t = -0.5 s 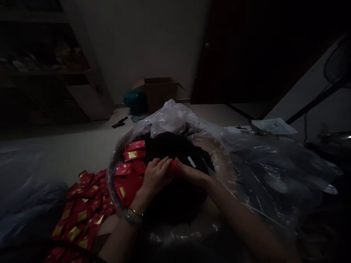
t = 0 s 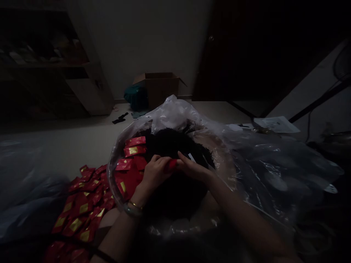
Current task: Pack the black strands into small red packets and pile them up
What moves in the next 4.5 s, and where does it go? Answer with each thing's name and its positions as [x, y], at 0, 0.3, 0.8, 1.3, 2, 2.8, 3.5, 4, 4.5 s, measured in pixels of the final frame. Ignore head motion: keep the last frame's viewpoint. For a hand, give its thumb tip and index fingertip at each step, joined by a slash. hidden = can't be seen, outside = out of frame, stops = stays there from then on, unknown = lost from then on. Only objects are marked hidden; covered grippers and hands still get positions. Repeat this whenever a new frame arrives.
small red packet: [172, 164] [165, 158] [159, 155] [155, 154] [154, 154] [156, 156] [162, 158] [164, 160] [164, 160]
small black digital scale: [192, 159] [192, 159] [192, 159] [192, 159] [192, 159] [192, 159] [210, 156] stops
left hand: [171, 169]/[172, 160] [166, 163]/[164, 154] [165, 159]/[158, 151] [163, 156]/[156, 151] [159, 157]/[155, 150] [160, 158]/[157, 150] [163, 161]/[161, 152] [166, 163]/[164, 155] [166, 163]/[164, 155]

